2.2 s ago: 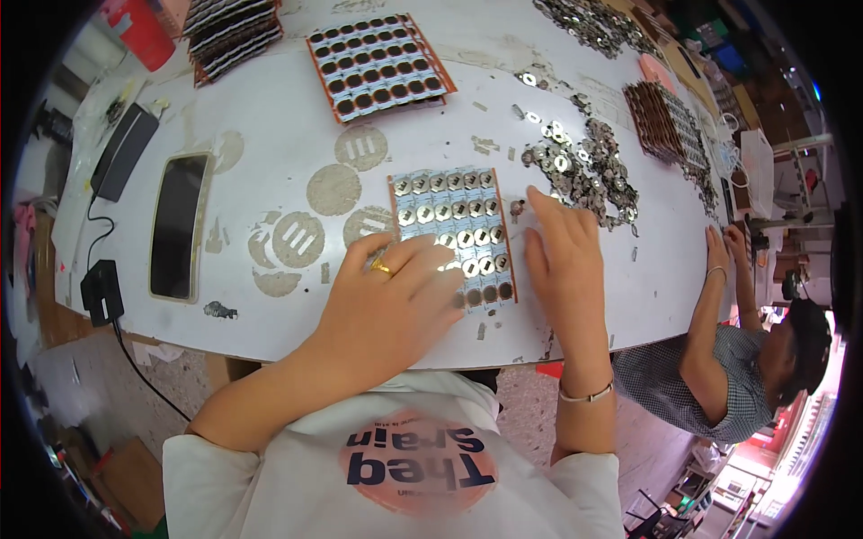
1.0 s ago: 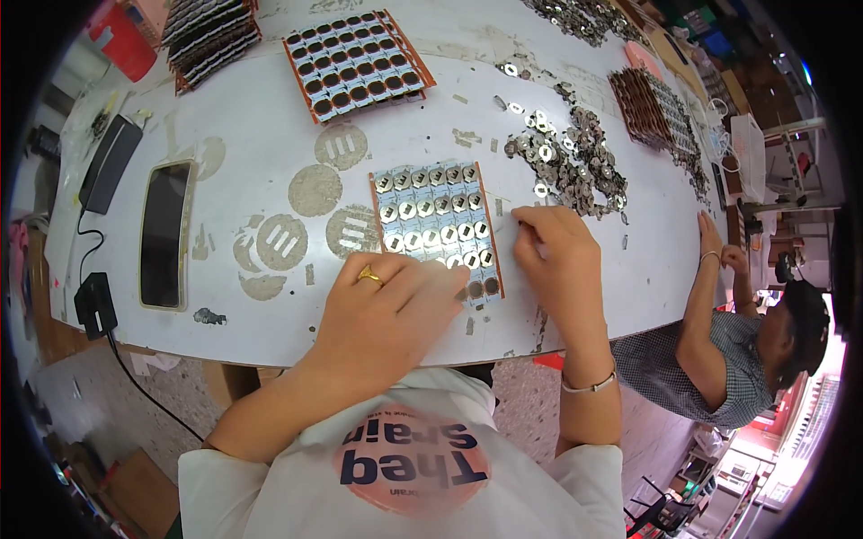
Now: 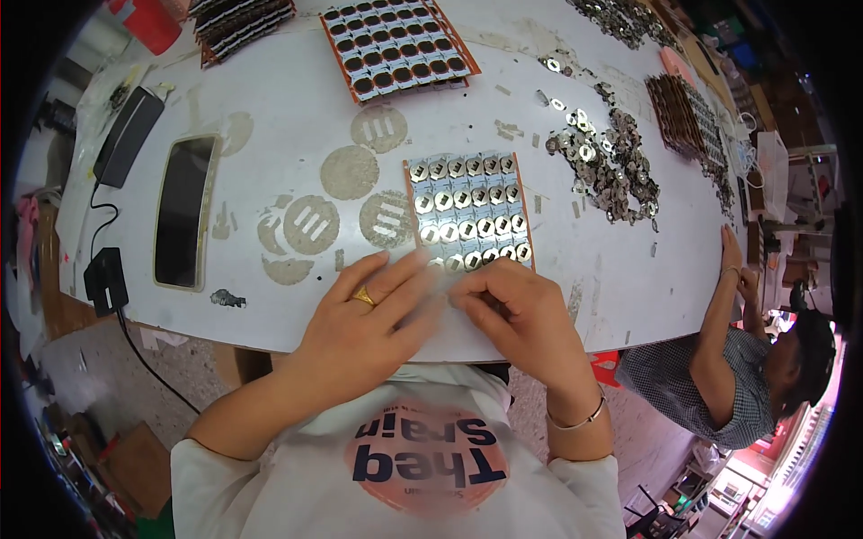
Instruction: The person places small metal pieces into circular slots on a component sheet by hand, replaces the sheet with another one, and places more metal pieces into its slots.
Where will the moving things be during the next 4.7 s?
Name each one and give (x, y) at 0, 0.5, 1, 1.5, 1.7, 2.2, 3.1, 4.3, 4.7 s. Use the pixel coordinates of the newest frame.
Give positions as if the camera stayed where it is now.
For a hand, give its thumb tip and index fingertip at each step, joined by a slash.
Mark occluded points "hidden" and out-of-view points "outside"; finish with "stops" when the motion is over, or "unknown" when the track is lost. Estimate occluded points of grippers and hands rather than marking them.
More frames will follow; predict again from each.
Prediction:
small round metal piece: hidden hidden (542, 158) (505, 279) (473, 302) (471, 298) hidden hidden hidden
left hand: (417, 327)/(427, 308) (427, 327)/(435, 312) (431, 334)/(450, 306) (429, 328)/(450, 309) (429, 326)/(450, 309) (427, 327)/(446, 311) (433, 330)/(460, 303) (444, 320)/(459, 301) (448, 321)/(451, 303)
right hand: (466, 299)/(460, 289) (466, 310)/(475, 296) (551, 171)/(543, 148) (521, 284)/(514, 270) (491, 310)/(483, 300) (480, 306)/(479, 295) (548, 179)/(538, 145) (489, 298)/(488, 285) (481, 304)/(490, 295)

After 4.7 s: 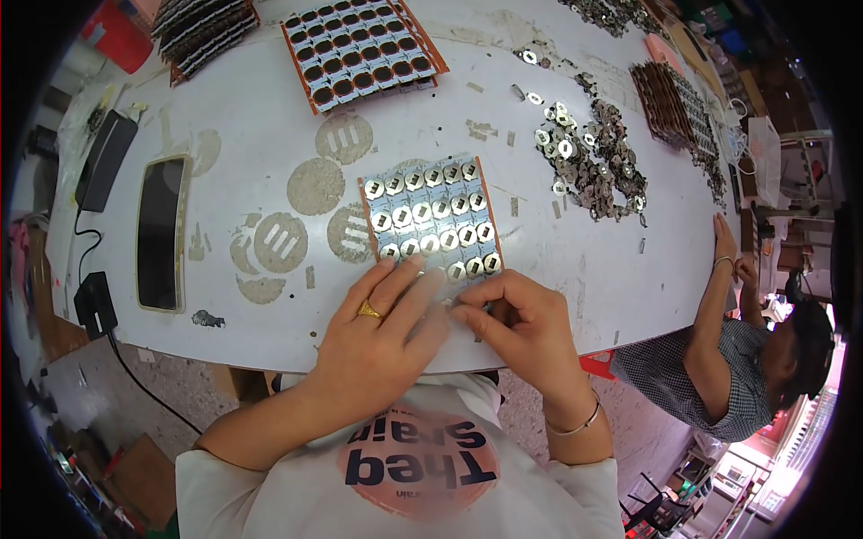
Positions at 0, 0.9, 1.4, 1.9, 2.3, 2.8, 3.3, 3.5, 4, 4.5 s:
component sheet with silver metal pieces: (433, 236) (432, 234) (440, 238) (440, 242) (446, 245) (447, 246) (445, 245) (450, 246) (437, 244) (438, 244)
small round metal piece: hidden hidden hidden (551, 216) (540, 256) (474, 310) (474, 309) hidden hidden hidden
small round metal piece: hidden hidden hidden hidden (538, 233) (538, 233) (538, 233) (538, 233) (527, 273) (488, 302)
left hand: (428, 329)/(428, 313) (431, 329)/(441, 309) (424, 332)/(455, 308) (430, 335)/(450, 313) (429, 335)/(453, 316) (433, 334)/(451, 322) (430, 333)/(455, 319) (429, 333)/(471, 315) (427, 335)/(466, 307) (428, 333)/(465, 308)
right hand: (460, 312)/(469, 303) (478, 315)/(479, 293) (573, 230)/(566, 201) (562, 235)/(559, 211) (543, 263)/(542, 252) (482, 314)/(481, 300) (486, 317)/(494, 305) (531, 281)/(530, 257) (531, 278)/(525, 267) (501, 308)/(499, 298)

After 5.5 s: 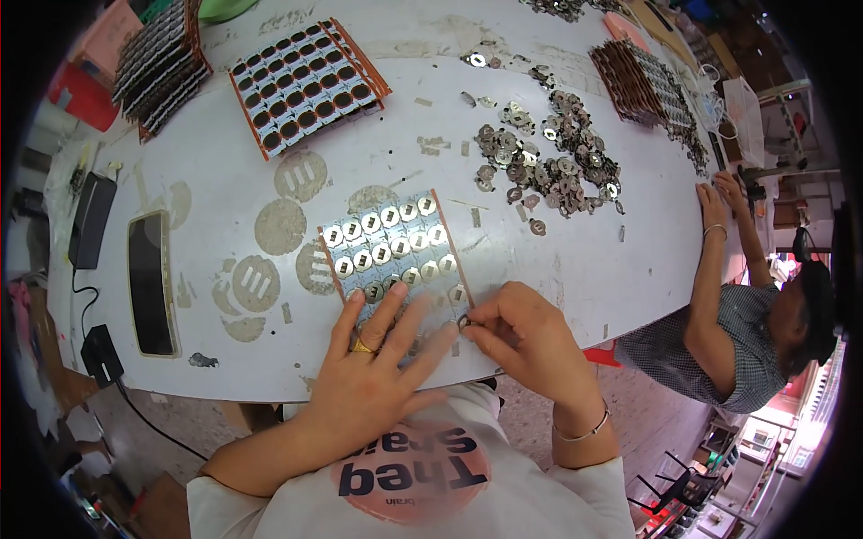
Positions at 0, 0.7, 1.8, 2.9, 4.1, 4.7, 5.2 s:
component sheet with silver metal pieces: (396, 272) (367, 281) (343, 307) (161, 44) stops
component sheet with dark circular slots: (306, 86) (306, 86) (306, 86) (306, 86) (445, 294) (444, 291) (435, 297)
small round metal piece: hidden hidden hidden hidden hidden (439, 210) (411, 255)
left hand: (434, 398)/(447, 335) (391, 376)/(414, 337) (357, 397)/(374, 367) (177, 122)/(167, 72) (414, 385)/(422, 365) (424, 331)/(412, 303) (398, 286)/(398, 272)
right hand: (470, 332)/(476, 316) (446, 348)/(451, 321) (437, 386)/(436, 370) (473, 313)/(461, 290) (494, 118)/(487, 97) (446, 207)/(434, 192) (421, 267)/(402, 235)

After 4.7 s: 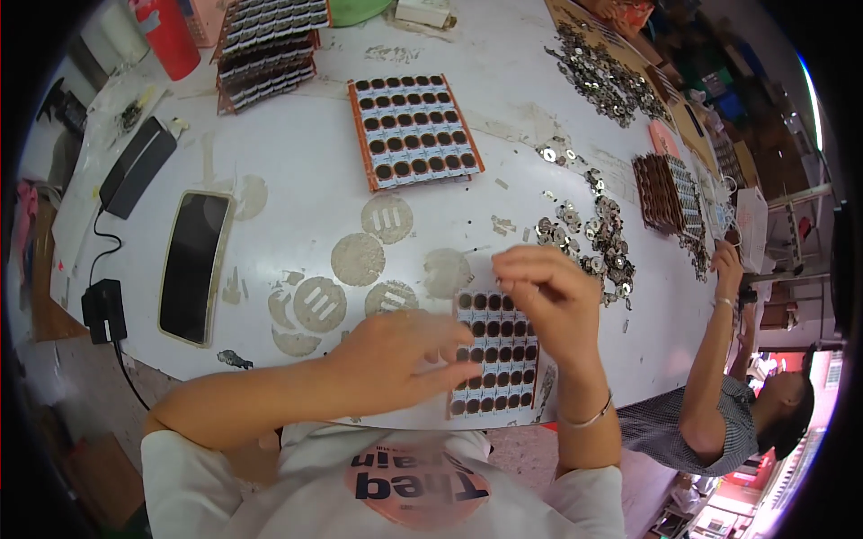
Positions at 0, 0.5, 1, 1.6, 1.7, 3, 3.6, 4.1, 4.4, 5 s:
component sheet with dark circular slots: (494, 352) (490, 355) (490, 355) (494, 370) (496, 370) (497, 366) (494, 365) (495, 370) (493, 375) (492, 378)
small round metal piece: (500, 283) (477, 317) (470, 337) (461, 321) (461, 323) hidden hidden hidden hidden hidden
small round metal piece: hidden hidden hidden hidden hidden hidden (507, 174) (488, 319) (464, 321) (472, 323)
left hand: (466, 381)/(458, 356) (455, 339)/(456, 327) (455, 349)/(453, 331) (441, 393)/(446, 372) (441, 394)/(446, 374) (450, 387)/(456, 349) (450, 381)/(456, 346) (443, 380)/(454, 346) (447, 384)/(454, 347) (447, 391)/(452, 350)
right hand: (505, 281)/(501, 267) (484, 329)/(482, 301) (475, 343)/(471, 320) (473, 319)/(465, 307) (471, 319)/(463, 308) (557, 231)/(552, 207) (523, 183)/(519, 159) (495, 317)/(487, 308) (480, 326)/(474, 315) (473, 335)/(481, 320)

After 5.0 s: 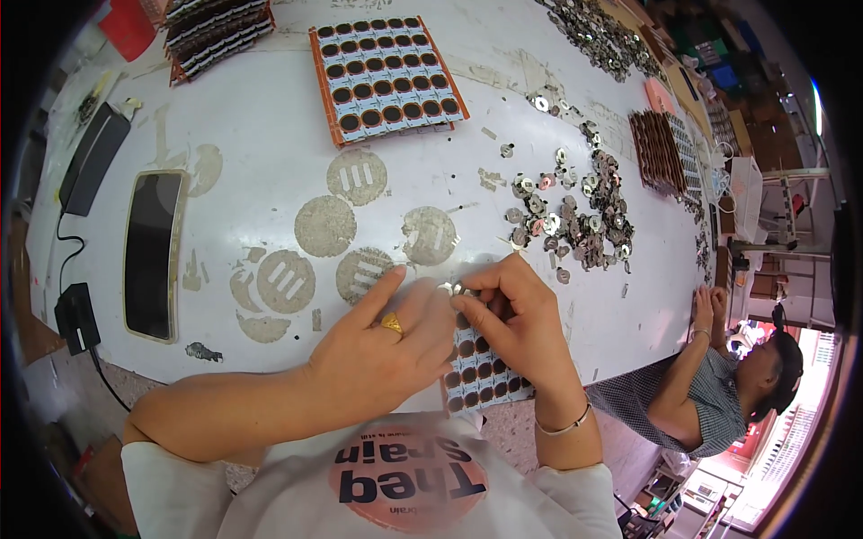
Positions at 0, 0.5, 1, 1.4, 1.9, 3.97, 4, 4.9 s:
small round metal piece: hidden hidden hidden (474, 281) (463, 318) hidden hidden hidden
small round metal piece: hidden hidden hidden hidden hidden (435, 243) (435, 243) (475, 290)
left hand: (434, 365)/(436, 321) (443, 373)/(435, 341) (439, 368)/(444, 323) (445, 342)/(453, 300) (444, 337)/(448, 316) (434, 361)/(429, 336) (435, 361)/(430, 336) (439, 371)/(446, 331)
right hand: (460, 303)/(468, 286) (524, 250)/(514, 215) (506, 210)/(499, 184) (489, 282)/(487, 262) (469, 328)/(471, 298) (522, 231)/(514, 213) (517, 234)/(508, 214) (491, 297)/(485, 285)

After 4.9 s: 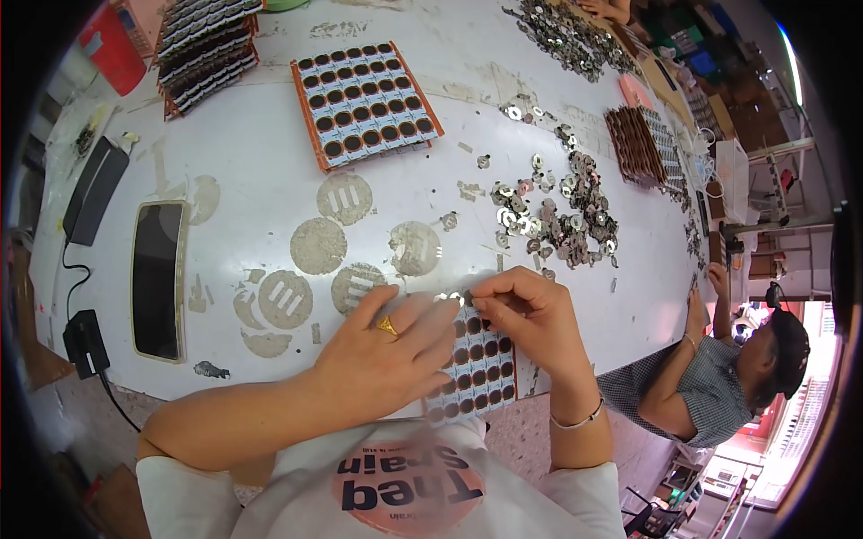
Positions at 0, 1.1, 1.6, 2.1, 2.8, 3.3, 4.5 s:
component sheet with dark circular slots: (468, 357) (471, 358) (466, 360) (464, 360) (449, 344) (453, 349) (447, 359)
small round metal piece: hidden hidden hidden hidden (495, 261) (467, 287) (469, 299)
left hand: (438, 377)/(441, 338) (441, 395)/(441, 339) (445, 389)/(445, 333) (446, 387)/(442, 337) (417, 363)/(429, 330) (424, 362)/(437, 326) (452, 367)/(448, 342)
right hand: (483, 302)/(476, 292) (474, 308)/(483, 298) (474, 316)/(483, 299) (491, 321)/(485, 295) (495, 273)/(484, 251) (475, 288)/(471, 278) (511, 253)/(503, 223)

